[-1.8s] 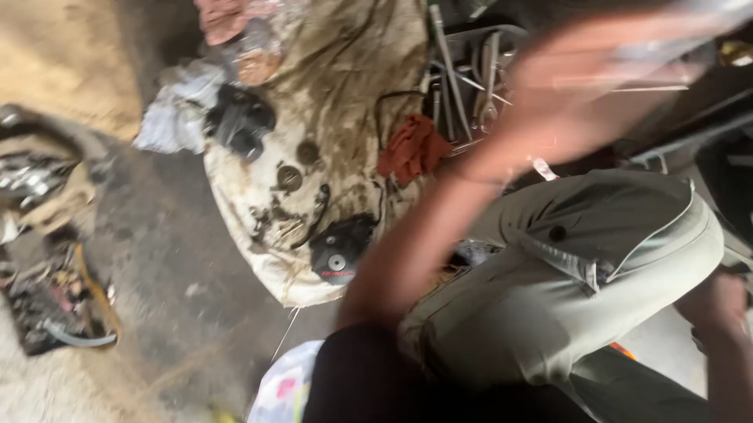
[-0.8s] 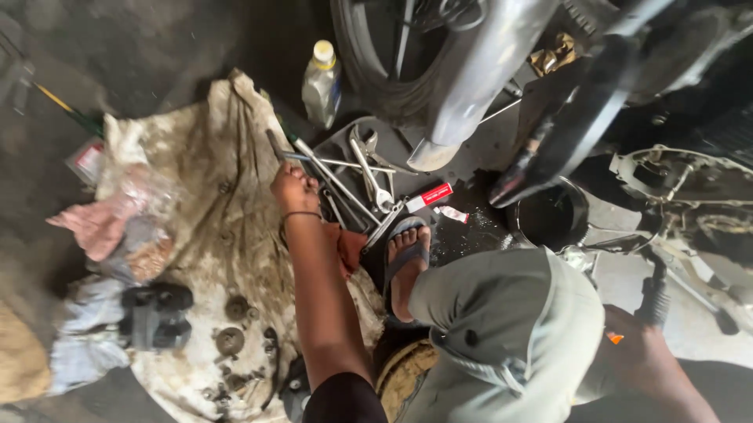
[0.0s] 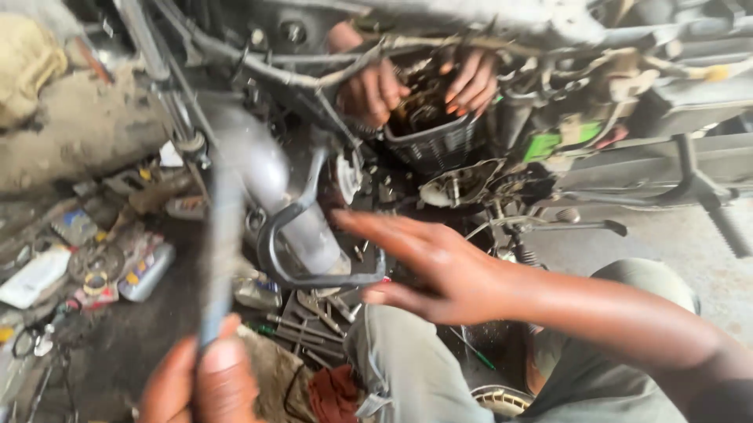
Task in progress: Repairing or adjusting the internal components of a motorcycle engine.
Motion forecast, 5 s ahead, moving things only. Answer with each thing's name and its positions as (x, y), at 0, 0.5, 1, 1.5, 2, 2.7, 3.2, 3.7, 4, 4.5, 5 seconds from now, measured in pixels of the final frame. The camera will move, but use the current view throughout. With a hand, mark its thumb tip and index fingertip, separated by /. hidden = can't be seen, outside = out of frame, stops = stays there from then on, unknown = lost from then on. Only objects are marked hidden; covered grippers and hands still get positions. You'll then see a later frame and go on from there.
T-handle socket wrench: (209, 335) outside outside outside (453, 3) (445, 1) outside outside outside outside outside
left hand: (216, 341)/(220, 325) outside (470, 80)/(456, 68) (471, 93)/(453, 111) (466, 94)/(453, 105) (460, 89)/(453, 101) (450, 88)/(450, 98) (451, 87)/(451, 97) (453, 85)/(451, 97) (455, 86)/(450, 91) (455, 85)/(446, 88)
right hand: (373, 292)/(351, 218) (386, 63)/outside outside outside outside outside outside outside outside outside outside

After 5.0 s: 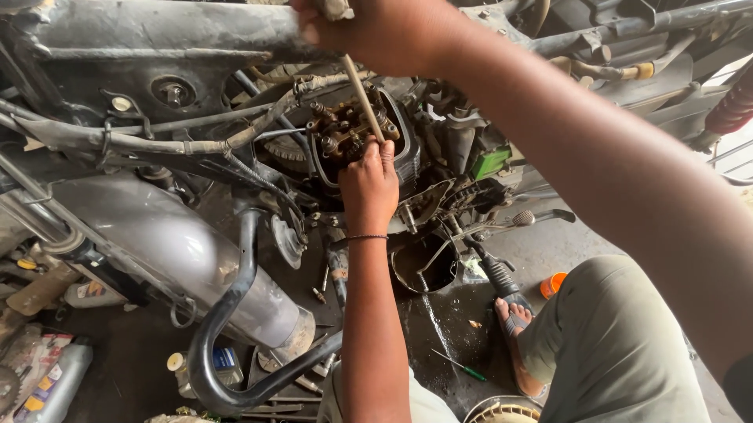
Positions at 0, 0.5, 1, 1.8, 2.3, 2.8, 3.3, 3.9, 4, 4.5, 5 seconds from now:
T-handle socket wrench: (351, 71) (343, 68) (329, 64) (295, 95) (295, 93) (314, 106) (303, 103) (297, 102) (300, 109) (289, 101) (290, 104)
left hand: (388, 140)/(381, 141) (390, 138)/(386, 150) (380, 139)/(381, 155) (350, 157)/(340, 170) (351, 148)/(339, 148) (343, 142)/(332, 137) (338, 139)/(327, 133) (332, 140)/(324, 133) (331, 140)/(325, 134) (330, 140)/(324, 132) (325, 141)/(321, 129)
right hand: (306, 37)/(313, 12) (303, 32)/(303, 20) (282, 18)/(287, 26) (277, 55)/(253, 43) (268, 70)/(254, 38) (268, 70)/(264, 51) (263, 74)/(254, 39) (254, 76)/(250, 45) (258, 72)/(255, 43) (262, 76)/(243, 51) (258, 80)/(243, 42)

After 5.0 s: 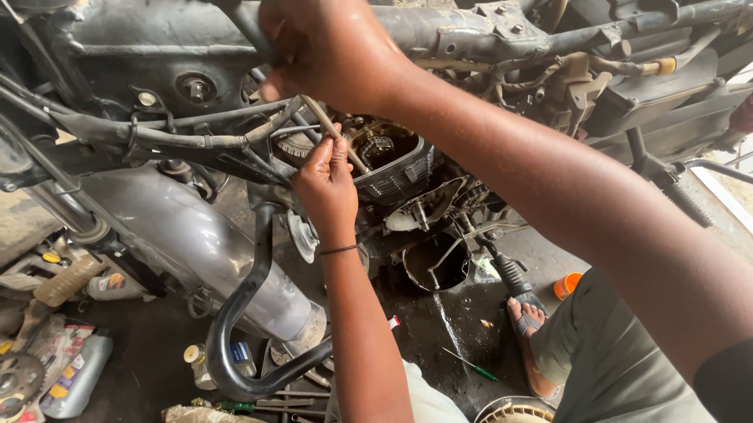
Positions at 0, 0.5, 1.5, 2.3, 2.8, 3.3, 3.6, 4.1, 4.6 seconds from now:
T-handle socket wrench: (307, 100) (304, 97) (314, 97) hidden hidden outside outside outside outside
left hand: (340, 137)/(336, 125) (343, 136)/(339, 124) (365, 152)/(352, 133) (370, 177)/(345, 129) (310, 180)/(303, 182) unknown
right hand: (279, 75)/(266, 36) (276, 79)/(265, 52) (279, 64)/(280, 51) unknown

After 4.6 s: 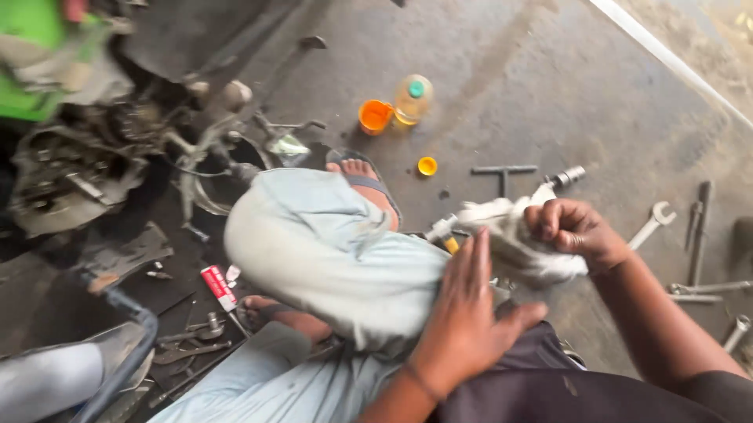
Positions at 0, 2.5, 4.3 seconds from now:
small white rag: (521, 241) (401, 199) (320, 151)
left hand: (531, 301)/(483, 233) outside/(249, 387) outside
right hand: (552, 243)/(543, 240) (373, 158)/(337, 205) (285, 147)/(283, 153)

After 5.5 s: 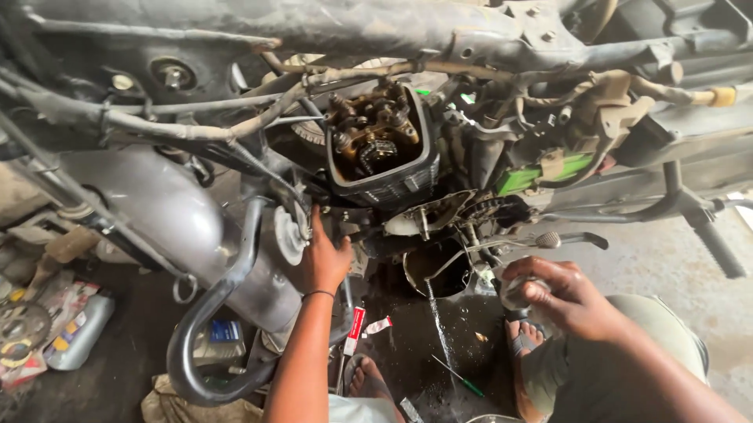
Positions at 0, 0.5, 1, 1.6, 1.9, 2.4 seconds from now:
small white rag: (524, 296) (510, 287) (508, 268) (460, 282) (457, 298) (477, 297)
left hand: (347, 239)/(311, 204) (345, 247)/(317, 215) (360, 264)/(353, 251) (471, 284)/(469, 285) (432, 275)/(424, 292) (466, 299)/(454, 261)
right hand: (524, 286)/(507, 276) (513, 284)/(494, 274) (508, 270)/(495, 240) (470, 319)/(467, 250) (488, 285)/(479, 281) (487, 306)/(473, 278)

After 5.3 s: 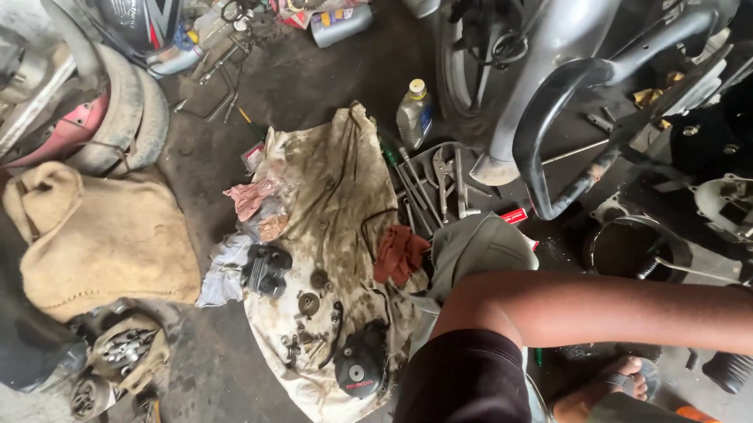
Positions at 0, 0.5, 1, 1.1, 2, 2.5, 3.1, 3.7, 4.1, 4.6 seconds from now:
small white rag: hidden hidden hidden hidden (670, 342) (658, 349) (658, 332) (731, 300) (748, 319) outside

